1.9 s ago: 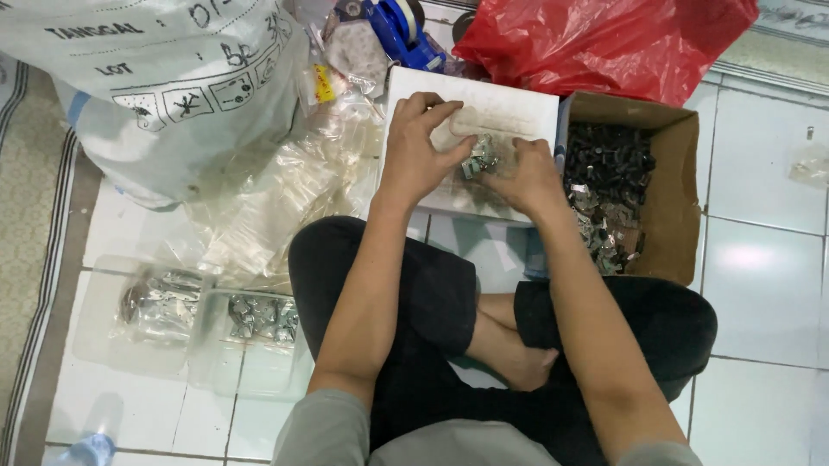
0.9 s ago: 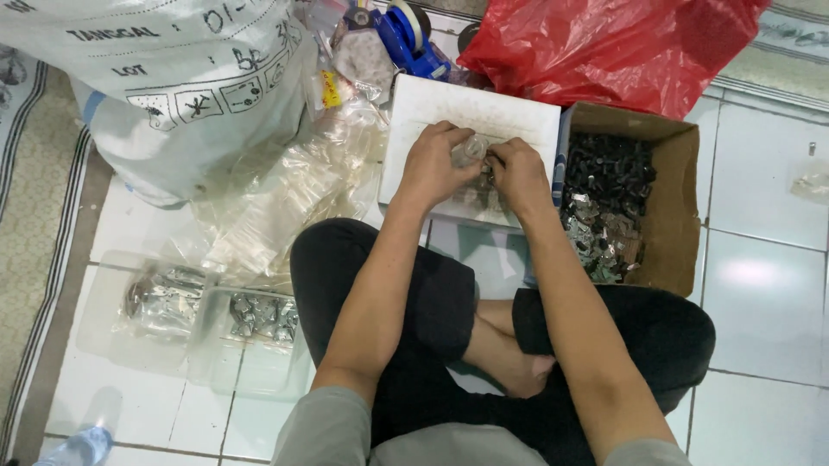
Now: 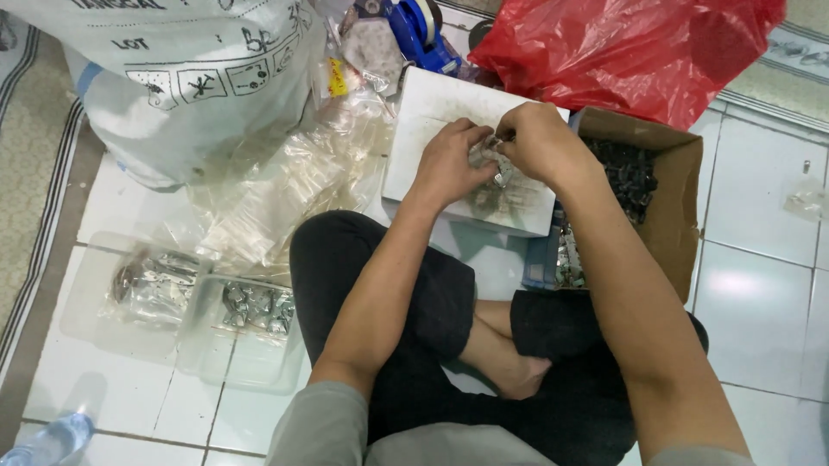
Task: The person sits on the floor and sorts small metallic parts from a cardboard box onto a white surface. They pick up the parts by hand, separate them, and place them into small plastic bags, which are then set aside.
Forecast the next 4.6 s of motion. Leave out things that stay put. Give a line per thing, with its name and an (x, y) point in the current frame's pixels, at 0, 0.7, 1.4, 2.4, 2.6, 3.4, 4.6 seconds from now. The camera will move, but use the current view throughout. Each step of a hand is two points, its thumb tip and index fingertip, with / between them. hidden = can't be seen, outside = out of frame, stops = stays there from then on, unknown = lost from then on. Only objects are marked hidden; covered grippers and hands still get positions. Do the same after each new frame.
small clear plastic bag: (486, 154) (467, 140) (469, 144) (462, 132) (459, 135) (473, 146) (450, 133)
pile of small silver metal clips: (496, 179) (496, 179) (491, 163) (491, 168) (493, 163) (516, 148) (483, 154)
left hand: (496, 168)/(489, 134) (487, 147)/(475, 118) (489, 155)/(474, 129) (479, 141)/(468, 113) (480, 140)/(468, 115) (491, 157)/(480, 128) (471, 139)/(458, 114)
right hand: (506, 147)/(499, 139) (513, 169)/(524, 146) (487, 161)/(488, 154) (502, 177)/(521, 146) (486, 179)/(504, 145) (507, 131)/(516, 122) (472, 177)/(508, 148)

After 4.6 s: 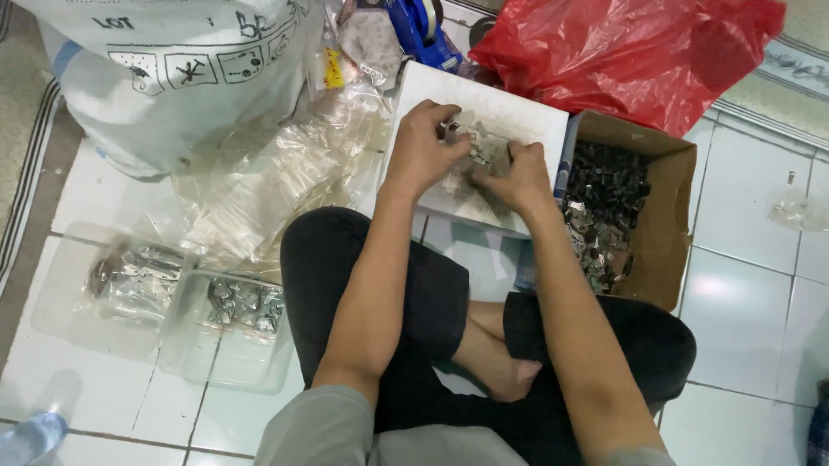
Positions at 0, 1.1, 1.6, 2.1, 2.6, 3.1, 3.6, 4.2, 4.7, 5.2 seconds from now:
small clear plastic bag: (451, 131) (464, 134) (465, 138) (442, 128) (460, 139) (472, 143) (477, 145) (462, 139) (463, 142) (471, 142)
pile of small silver metal clips: (482, 153) (489, 127) (480, 126) (460, 131) (482, 153) (488, 151) (498, 118) (490, 166) (485, 154) (505, 124)
left hand: (472, 137)/(459, 112) (478, 146)/(465, 113) (478, 148)/(469, 114) (461, 133)/(448, 103) (479, 146)/(468, 118) (484, 154)/(476, 124) (486, 159)/(481, 124) (477, 146)/(469, 114) (479, 150)/(470, 119) (484, 155)/(478, 121)
right hand: (471, 177)/(507, 148) (497, 127)/(496, 122) (484, 118)/(477, 113) (463, 149)/(456, 141) (487, 172)/(478, 165) (493, 160)/(490, 154) (503, 123)/(499, 99) (482, 177)/(508, 154) (479, 162)/(479, 145) (501, 126)/(504, 112)

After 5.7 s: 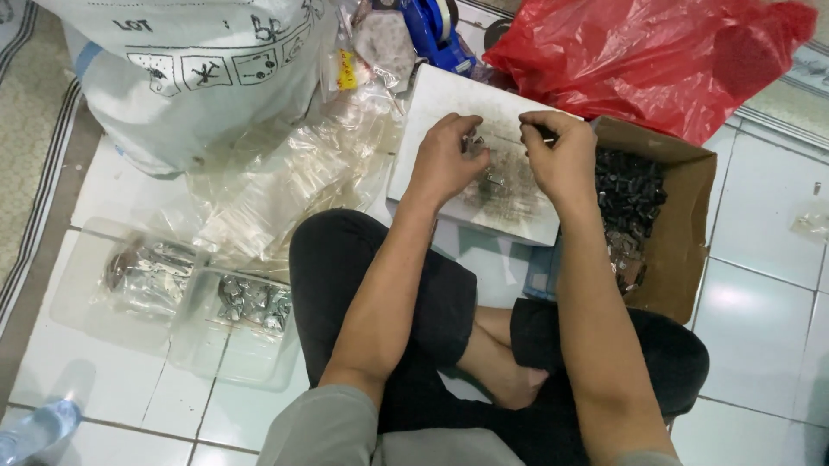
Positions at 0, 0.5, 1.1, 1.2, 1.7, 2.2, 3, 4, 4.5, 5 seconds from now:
small clear plastic bag: (474, 144) (470, 146) (481, 148) (481, 148) (473, 146) (481, 150) (493, 159) (512, 176) (501, 176) (512, 182)
pile of small silver metal clips: (526, 127) (492, 162) (500, 134) (493, 134) (493, 176) (506, 144) hidden hidden hidden hidden
left hand: (485, 152)/(480, 121) (486, 155)/(475, 123) (489, 164)/(487, 126) (488, 163)/(486, 127) (486, 156)/(481, 122) (491, 163)/(488, 127) (491, 143)/(497, 136) (514, 155)/(520, 155) (488, 193)/(480, 174) (480, 176)/(490, 150)
right hand: (526, 128)/(520, 116) (481, 169)/(480, 154) (502, 147)/(500, 122) (493, 141)/(494, 114) (492, 186)/(490, 173) (504, 142)/(503, 135) (509, 154)/(512, 134) (529, 149)/(522, 149) (525, 165)/(532, 157) (531, 175)/(546, 151)

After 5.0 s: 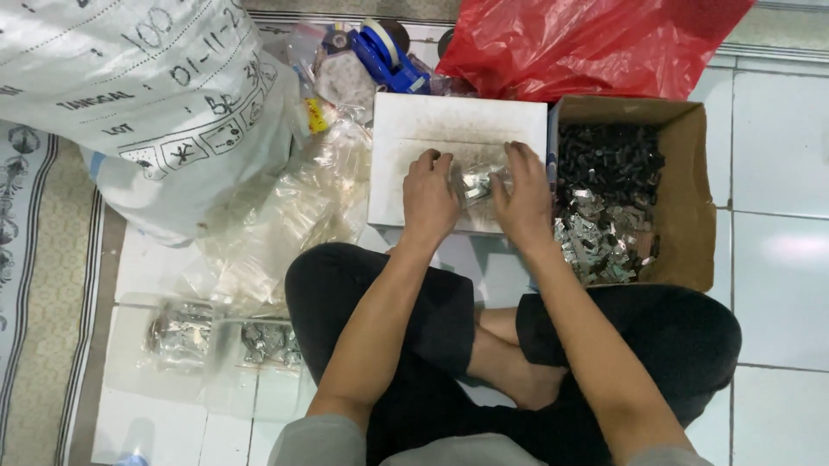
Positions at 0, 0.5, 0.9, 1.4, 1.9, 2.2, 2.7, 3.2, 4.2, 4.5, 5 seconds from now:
small clear plastic bag: (477, 184) (476, 184) (477, 185) (481, 180) (473, 173) (469, 176) (454, 187) (354, 230) (267, 341) (270, 342) (274, 343)
left hand: (443, 185)/(448, 159) (447, 184)/(456, 157) (470, 211)/(472, 170) (476, 195)/(474, 180) (473, 181)/(469, 164) (461, 182)/(453, 174) (456, 191)/(450, 188) (327, 245)/(338, 243) (236, 353)/(229, 333) (275, 303)/(276, 284) (564, 223)/(569, 220)
right hand: (495, 174)/(504, 147) (474, 201)/(493, 154) (477, 223)/(481, 175) (488, 180)/(496, 170) (495, 168)/(493, 166) (481, 168)/(486, 165) (471, 172)/(477, 164) (358, 219)/(355, 203) (255, 319)/(242, 303) (515, 209)/(516, 188) (579, 250)/(594, 243)

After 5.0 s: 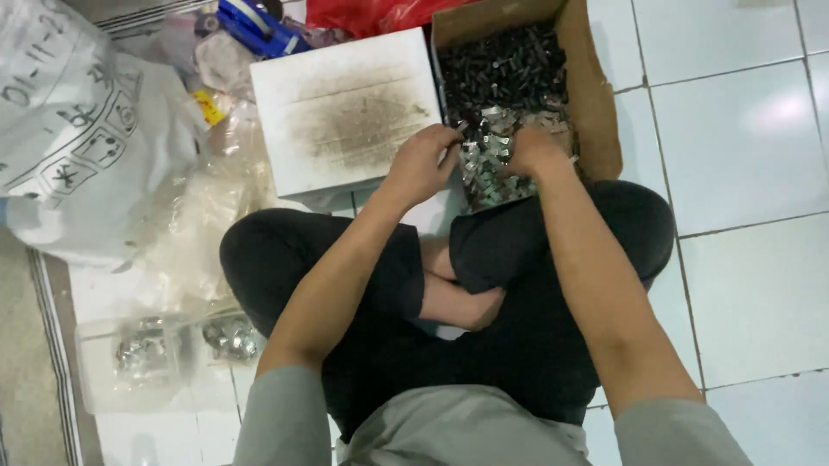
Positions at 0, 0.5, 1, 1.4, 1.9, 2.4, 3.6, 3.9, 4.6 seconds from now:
few small silver metal clips: hidden hidden (499, 138) (498, 134) (504, 129) (447, 118) (372, 123) (374, 116) (374, 132)
left hand: (457, 147)/(463, 142) (428, 122)/(434, 117) (434, 134)/(440, 129) (497, 131)/(498, 118) (495, 129)/(495, 122) (443, 117)/(446, 105) (353, 125)/(360, 117) (367, 120)/(368, 109) (439, 136)/(442, 125)
right hand: (506, 171)/(519, 161) (484, 169)/(469, 154) (492, 151)/(497, 142) (502, 135)/(503, 134) (506, 144)/(503, 126) (455, 121)/(455, 110) (517, 127)/(517, 113) (487, 190)/(491, 143) (494, 157)/(493, 149)

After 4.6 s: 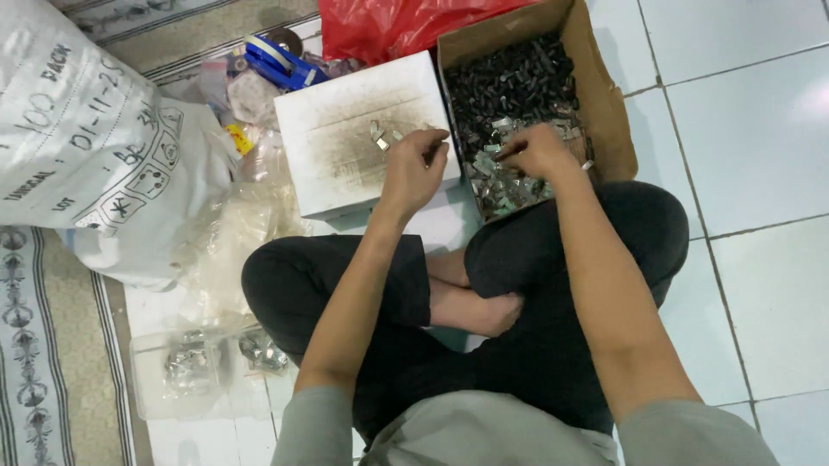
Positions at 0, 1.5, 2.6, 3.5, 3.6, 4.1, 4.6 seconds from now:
few small silver metal clips: (500, 157) (391, 133) (396, 146) stops
few small silver metal clips: hidden hidden hidden (509, 173) (511, 178) (525, 144) (532, 141)
left hand: (446, 145)/(449, 134) (381, 141)/(381, 123) (459, 159)/(473, 150) (436, 155)/(446, 147) (436, 156)/(446, 148) (531, 154)/(526, 141) (517, 136)/(522, 134)
right hand: (506, 163)/(504, 156) (407, 132)/(394, 121) (505, 196)/(492, 153) (514, 179)/(509, 173) (514, 181)/(512, 172) (524, 148)/(525, 144) (543, 138)/(529, 126)

